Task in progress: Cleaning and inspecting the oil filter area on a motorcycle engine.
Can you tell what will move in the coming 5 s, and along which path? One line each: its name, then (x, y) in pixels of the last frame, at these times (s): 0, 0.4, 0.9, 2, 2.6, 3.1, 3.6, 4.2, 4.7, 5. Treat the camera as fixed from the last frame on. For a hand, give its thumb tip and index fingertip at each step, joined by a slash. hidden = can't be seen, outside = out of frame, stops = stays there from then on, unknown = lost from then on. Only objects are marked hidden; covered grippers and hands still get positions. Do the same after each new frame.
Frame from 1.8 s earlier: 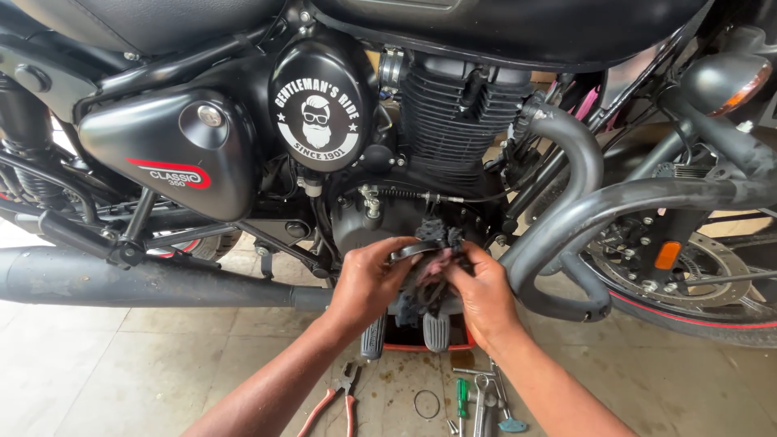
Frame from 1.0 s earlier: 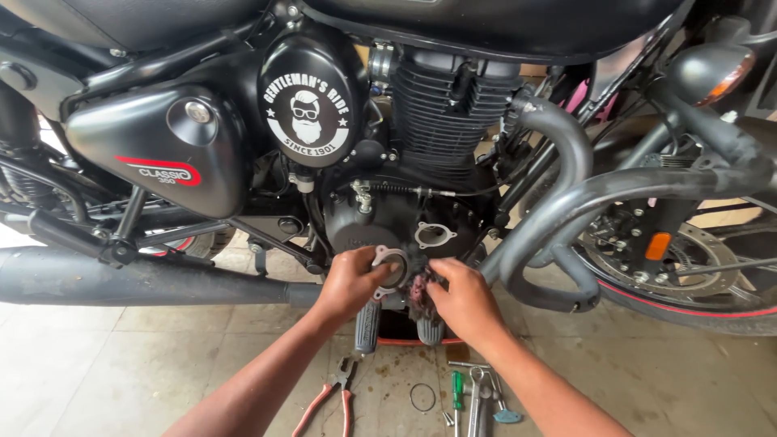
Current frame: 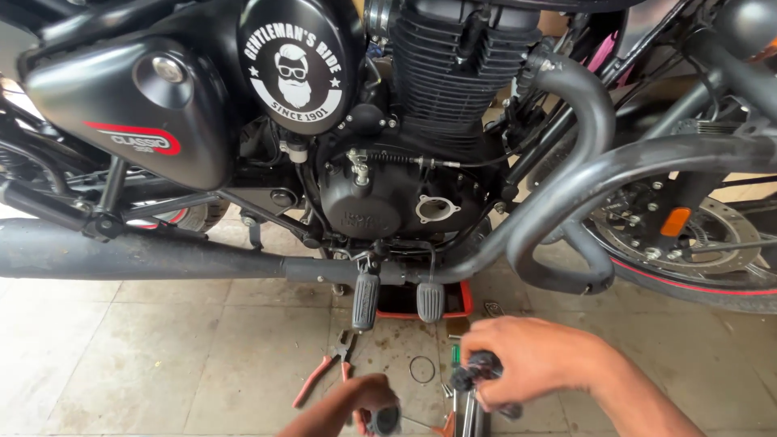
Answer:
round metal oil filter cap: (385, 419) (381, 340) stops
dark blue and pink rag: (482, 376) (512, 381) hidden (512, 386) (490, 352) (500, 347) (471, 334) (412, 341) (421, 357) (439, 340)
thin black rubber O-ring: (421, 369) (421, 369) (421, 369) (421, 369) hidden hidden (395, 314) (398, 299) (401, 286) (408, 292)
left hand: (396, 403)/(382, 412) (365, 371)/(364, 374) (405, 379)/(395, 373) (407, 375)/(401, 377) (417, 377)/(416, 372) (405, 346)/(412, 348) (383, 315)/(385, 312) (388, 316)/(398, 303) (370, 281)/(360, 282) (368, 288)/(369, 278)
right hand: (482, 397)/(470, 368) (524, 389)/(513, 377) (529, 396)/(531, 397) (525, 393)/(518, 384) (486, 365)/(495, 344) (488, 350)/(484, 331) (466, 303)/(456, 302) (410, 318)/(413, 295) (409, 314)/(416, 312) (424, 310)/(429, 310)

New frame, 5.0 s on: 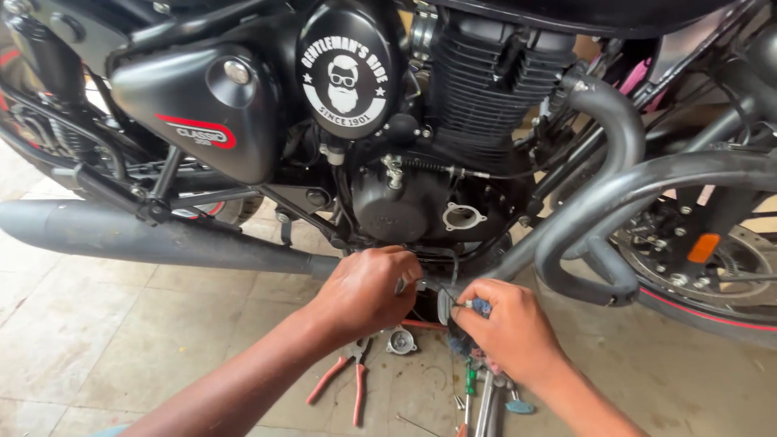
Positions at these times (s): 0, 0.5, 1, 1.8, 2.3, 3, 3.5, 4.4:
dark blue and pink rag: (470, 340) (468, 335) (437, 312) (462, 306) (466, 311) (492, 329) (477, 296) (491, 336)
thin black rubber O-ring: (437, 295) (442, 297) (438, 287) (433, 274) (451, 290) (434, 273) (437, 272) (443, 271)
left hand: (405, 285)/(407, 276) (421, 299)/(430, 296) (415, 296)/(425, 293) (406, 252)/(403, 254) (433, 291)/(445, 281) (413, 264)/(415, 261) (426, 295)/(433, 293) (416, 286)/(427, 274)
right hand: (456, 310)/(461, 311) (449, 308)/(457, 307) (435, 302)/(436, 274) (451, 295)/(454, 293) (462, 300)/(462, 297) (467, 301)/(474, 304) (463, 309)/(469, 282) (476, 315)/(478, 313)

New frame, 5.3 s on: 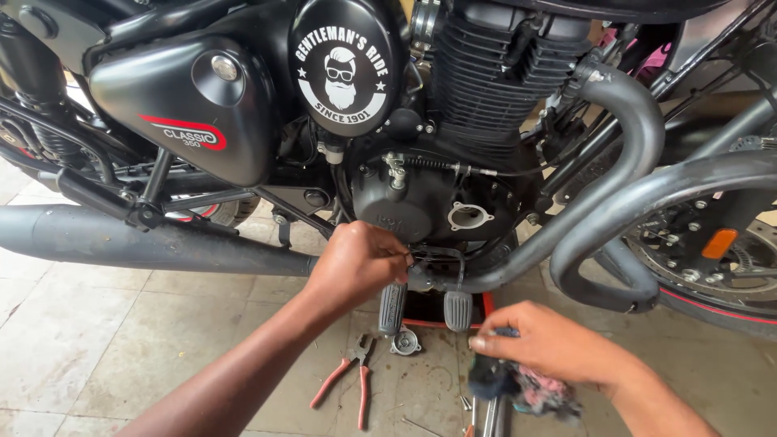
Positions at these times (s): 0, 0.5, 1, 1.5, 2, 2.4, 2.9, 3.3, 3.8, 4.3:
dark blue and pink rag: (520, 382) (506, 335) (489, 334) (509, 352) (499, 307) (499, 305) (511, 341) (499, 350) (504, 401) (419, 388)
thin black rubber O-ring: (419, 269) (427, 282) (429, 289) (433, 261) (449, 265) (465, 275) (447, 281) (452, 282) (439, 264) (422, 252)
left hand: (404, 257)/(409, 254) (415, 266)/(417, 271) (423, 278)/(431, 279) (418, 244)/(429, 250) (419, 218)/(447, 251) (448, 273)/(462, 288) (434, 256)/(451, 267) (434, 258)/(451, 273) (427, 267)/(429, 260) (423, 258)/(421, 248)
right hand: (472, 336)/(479, 347) (474, 316)/(477, 309) (476, 326)/(478, 308) (473, 304)/(479, 308) (486, 273)/(479, 266) (483, 274)/(490, 264) (480, 285)/(482, 291) (467, 300)/(466, 300) (462, 379)/(468, 371) (413, 361)/(416, 367)

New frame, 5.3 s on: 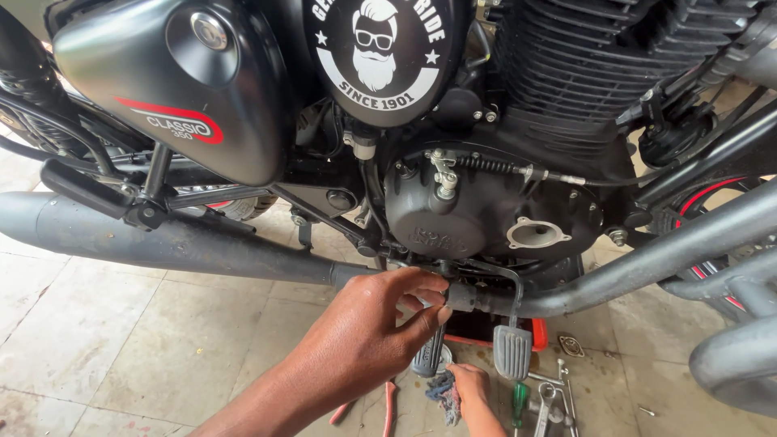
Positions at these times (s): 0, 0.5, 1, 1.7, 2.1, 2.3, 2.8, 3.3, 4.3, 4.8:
right hand: (448, 363)/(448, 367) (447, 360)/(446, 361) (446, 361)/(444, 362) (448, 364)/(448, 367) (444, 360)/(444, 364) (442, 358)/(441, 362) (447, 364)/(447, 367) (450, 373)/(461, 373) (460, 380)/(465, 396) unknown

